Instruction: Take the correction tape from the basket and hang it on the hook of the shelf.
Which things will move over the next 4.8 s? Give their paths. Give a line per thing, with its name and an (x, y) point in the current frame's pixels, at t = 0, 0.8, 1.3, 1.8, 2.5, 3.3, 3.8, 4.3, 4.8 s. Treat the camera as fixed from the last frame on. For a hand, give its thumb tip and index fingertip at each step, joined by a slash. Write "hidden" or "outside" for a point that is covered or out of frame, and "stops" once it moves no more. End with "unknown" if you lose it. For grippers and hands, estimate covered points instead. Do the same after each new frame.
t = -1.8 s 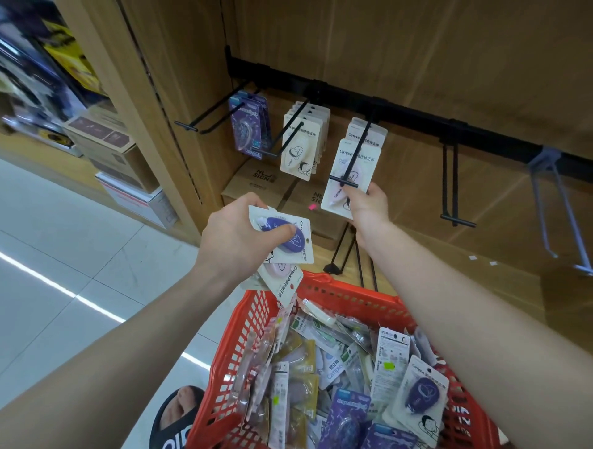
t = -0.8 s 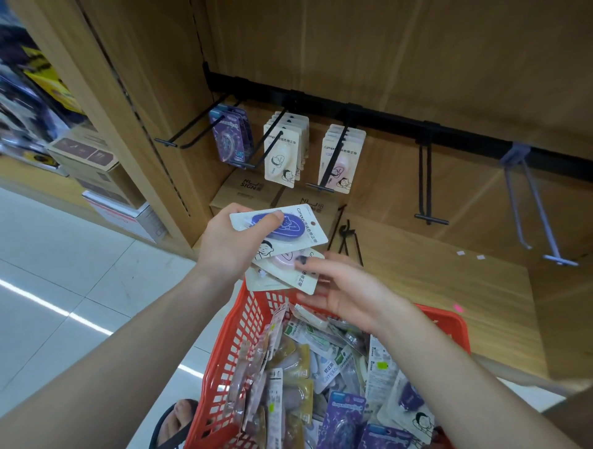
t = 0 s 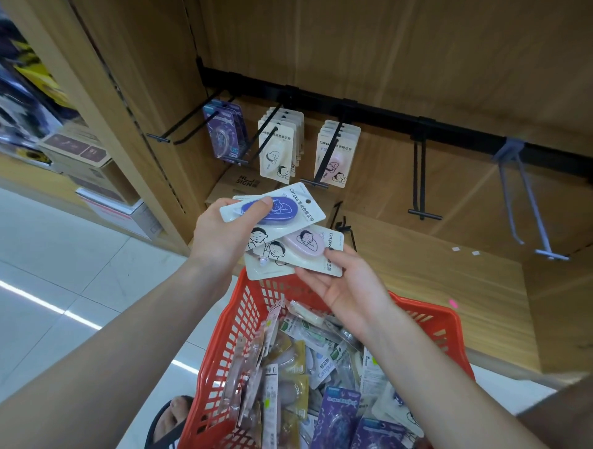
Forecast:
pink correction tape pack: (306, 246) (314, 222) (308, 214) (317, 197) (335, 166) stops
pink correction tape pack: (263, 266) (244, 264) (246, 264) (256, 263) (282, 261) (308, 249) (308, 229) (308, 218) (308, 216)
purple correction tape on white card: (275, 211) (249, 224) (251, 224) (264, 225) (285, 218) (354, 242) (397, 254) (397, 250) (400, 244)
left hand: (266, 189)/(252, 203) (256, 204)/(232, 207) (261, 205)/(237, 205) (275, 208)/(250, 207) (286, 200)/(265, 213) (303, 216)/(309, 221) (293, 209)/(289, 198) (293, 200)/(285, 193) (294, 200)/(287, 193)
right hand: (319, 252)/(312, 237) (320, 201)/(317, 194) (316, 197)/(312, 191) (325, 183)/(322, 181) (338, 195)/(341, 214) (364, 247)/(359, 235) (400, 259)/(402, 238) (402, 247)/(408, 233) (405, 245)/(408, 231)

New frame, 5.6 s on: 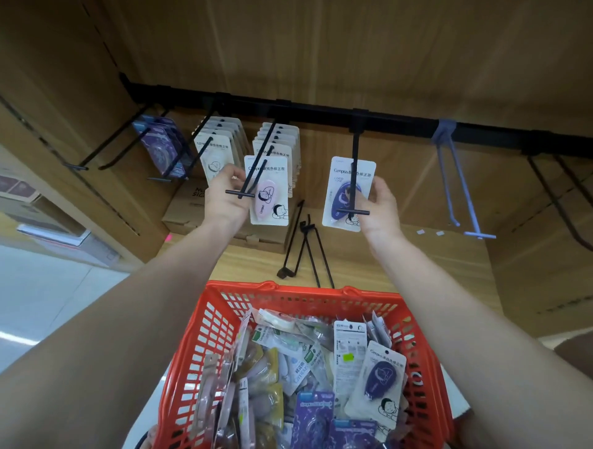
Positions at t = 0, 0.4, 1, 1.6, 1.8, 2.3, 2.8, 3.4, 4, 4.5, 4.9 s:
pink correction tape pack: (268, 191) (270, 176) stops
purple correction tape on white card: (348, 194) (351, 167) (352, 159) stops
purple correction tape on white card: (379, 381) (379, 381) (379, 381) (373, 399) (362, 386) (368, 388) (365, 400) (352, 381) (320, 306) (310, 304) (309, 310)
purple correction tape on white card: hidden hidden hidden hidden hidden hidden (359, 430) (342, 403) (289, 286) (277, 290) (275, 293)
correction tape in violet-blue pack: (313, 421) (313, 421) (313, 421) (311, 440) (313, 429) outside (272, 359) (236, 334) (239, 291) hidden hidden
correction tape in violet-blue pack: (353, 435) (353, 435) (353, 435) (353, 435) (353, 435) (350, 448) (299, 384) (262, 352) (263, 305) (256, 299) (250, 309)
left hand: (248, 184)/(248, 181) (256, 162)/(253, 163) (267, 304)/(265, 290) (320, 422)/(314, 394) (309, 408)/(315, 385) (336, 426)/(327, 427) (283, 364)/(278, 361) (253, 327)/(243, 320) (258, 271)/(256, 286) (272, 255)/(282, 266) (277, 262)/(276, 272)
right hand: (350, 192)/(351, 179) (354, 165)/(356, 157) (357, 272)/(362, 262) (366, 370)/(364, 350) (360, 372)/(359, 343) (369, 402)/(361, 353) (381, 419)/(363, 368) (363, 399)/(356, 373) (300, 302)/(298, 284) (290, 296)/(284, 276) (289, 291)/(282, 284)

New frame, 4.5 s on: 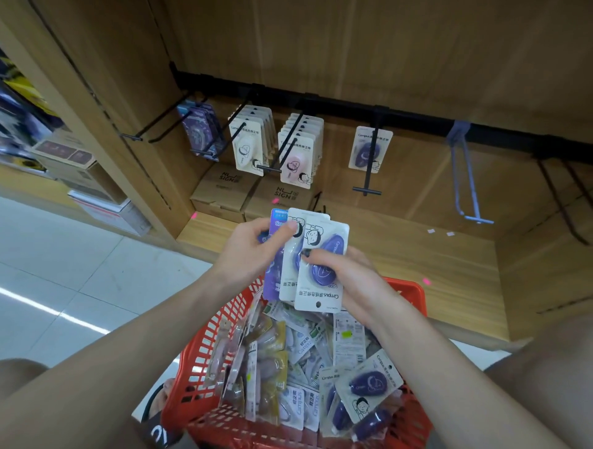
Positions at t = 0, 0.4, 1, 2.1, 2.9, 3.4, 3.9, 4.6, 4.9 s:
purple correction tape on white card: (322, 266) (320, 271) (353, 252) (352, 259) (356, 221) (367, 162) (367, 156) stops
purple correction tape on white card: (294, 255) (291, 258) (307, 274) (302, 244) (301, 245) (305, 235) (297, 222) (279, 224) (250, 219)
correction tape in violet-blue pack: (275, 259) (269, 269) (273, 280) (274, 258) (272, 259) (275, 248) (264, 236) (246, 242) (217, 245)
left hand: (292, 223)/(300, 234) (295, 232)/(293, 241) (303, 243)/(297, 246) (294, 216)/(289, 223) (296, 217)/(286, 225) (297, 207)/(290, 213) (288, 192)/(285, 194) (282, 201)/(275, 194) (251, 198)/(250, 191)
right hand: (305, 261)/(300, 246) (304, 257)/(297, 253) (357, 235)/(378, 226) (350, 271)/(341, 250) (351, 233)/(354, 218) (353, 167)/(361, 180) (342, 190)/(337, 196) (269, 227)/(281, 211) (271, 232)/(259, 218)

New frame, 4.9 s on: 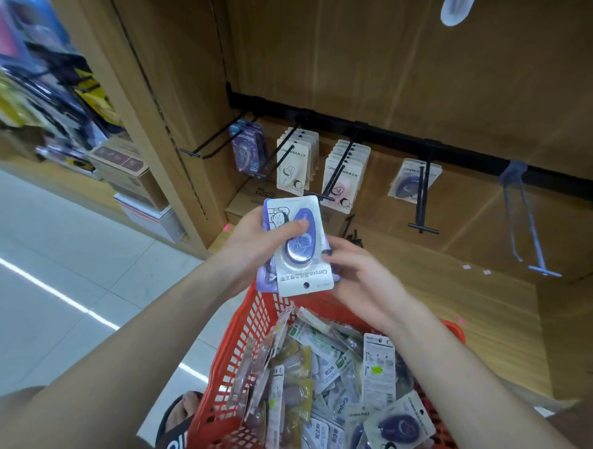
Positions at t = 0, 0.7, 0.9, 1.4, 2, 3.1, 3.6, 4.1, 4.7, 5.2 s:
purple correction tape on white card: (299, 244) (208, 241) (200, 238) (174, 220) (192, 210) (303, 231) (333, 222) (341, 213) (369, 251) (384, 245)
correction tape in violet-blue pack: (326, 264) (254, 231) (244, 224) (207, 179) (238, 153) (242, 151) stops
correction tape in violet-blue pack: (268, 268) (171, 274) (161, 270) (141, 255) (162, 242) (265, 239) (285, 242) (292, 251) (213, 209) (200, 191)
left hand: (304, 224)/(301, 216) (216, 219)/(221, 218) (207, 216)/(207, 213) (180, 195)/(164, 196) (200, 187)/(180, 184) (284, 211)/(276, 201) (296, 215)/(283, 203) (297, 221)/(291, 213) (217, 194)/(210, 189) (199, 175)/(195, 167)
right hand: (319, 260)/(305, 243) (259, 244)/(247, 231) (242, 234)/(237, 220) (208, 198)/(212, 189) (230, 164)/(241, 170) (305, 247)/(304, 230) (348, 223)/(367, 205) (344, 230)/(350, 219) (373, 243)/(372, 237) (390, 244)/(394, 239)

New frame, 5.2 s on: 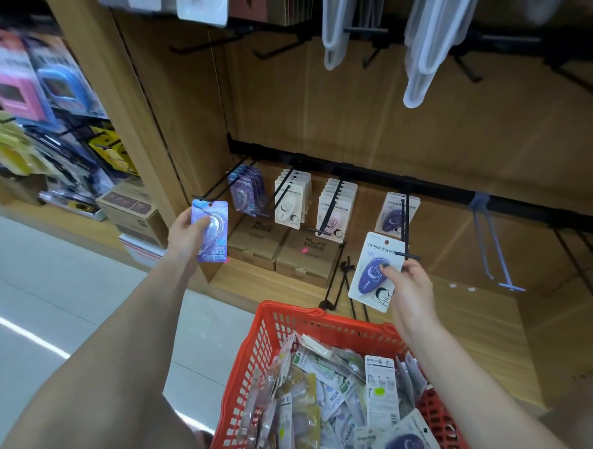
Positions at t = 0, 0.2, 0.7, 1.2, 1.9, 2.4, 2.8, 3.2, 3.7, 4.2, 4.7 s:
purple correction tape on white card: (376, 271) (382, 275) (381, 280) (380, 275) (393, 277) (392, 265) (394, 249) (395, 235) (397, 219) stops
correction tape in violet-blue pack: (210, 231) (215, 233) (209, 227) (214, 226) (216, 224) (216, 224) (224, 213) (232, 203) (241, 191) stops
white correction tape pack with green sticker: (381, 390) (381, 390) (381, 390) (381, 390) (381, 390) (381, 390) (381, 390) (381, 390) (381, 390) (376, 381) (370, 381)
yellow correction tape pack with green sticker: (285, 421) (285, 421) (285, 421) (285, 421) (285, 421) (285, 421) (285, 421) (285, 421) (285, 421) (286, 448) (300, 439)
right hand: (382, 270)/(385, 265) (386, 275)/(389, 267) (387, 277)/(387, 272) (386, 274)/(388, 267) (401, 276)/(404, 268) (401, 262)/(402, 255) unknown

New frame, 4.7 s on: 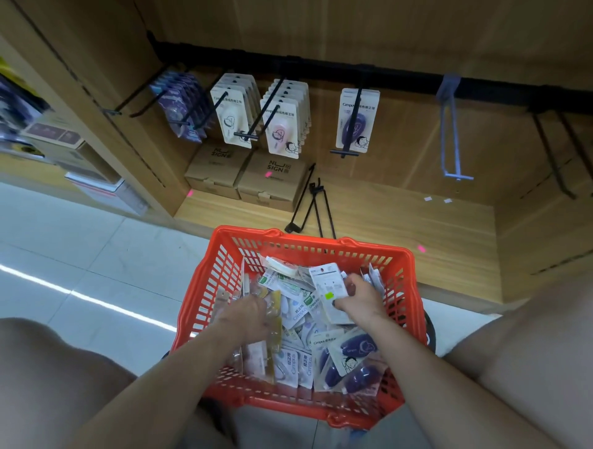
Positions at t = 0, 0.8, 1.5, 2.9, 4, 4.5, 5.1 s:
white correction tape pack with green sticker: (331, 293) (319, 321) (349, 299) (330, 341) (342, 239) (336, 228) (334, 229)
purple correction tape on white card: (354, 349) (354, 349) (360, 350) (288, 258) (289, 230) (285, 220) (284, 210)
purple correction tape on white card: hidden hidden hidden (284, 305) (283, 286) hidden hidden
purple correction tape on white card: (332, 373) (332, 373) (332, 373) (332, 373) (313, 275) (310, 270) (294, 262)
yellow correction tape pack with green sticker: (256, 344) (274, 333) (284, 321) stops
left hand: (267, 321)/(256, 313) (268, 307)/(269, 295) (350, 355)/(344, 345) (274, 262)/(272, 262) (288, 236)/(287, 235) (285, 227)/(286, 226) (291, 228)/(282, 222)
right hand: (339, 303)/(339, 290) (331, 327)/(330, 302) (356, 319)/(363, 295) (336, 356)/(328, 331) (333, 250)/(330, 225) (322, 231)/(325, 215) (323, 229)/(324, 212)

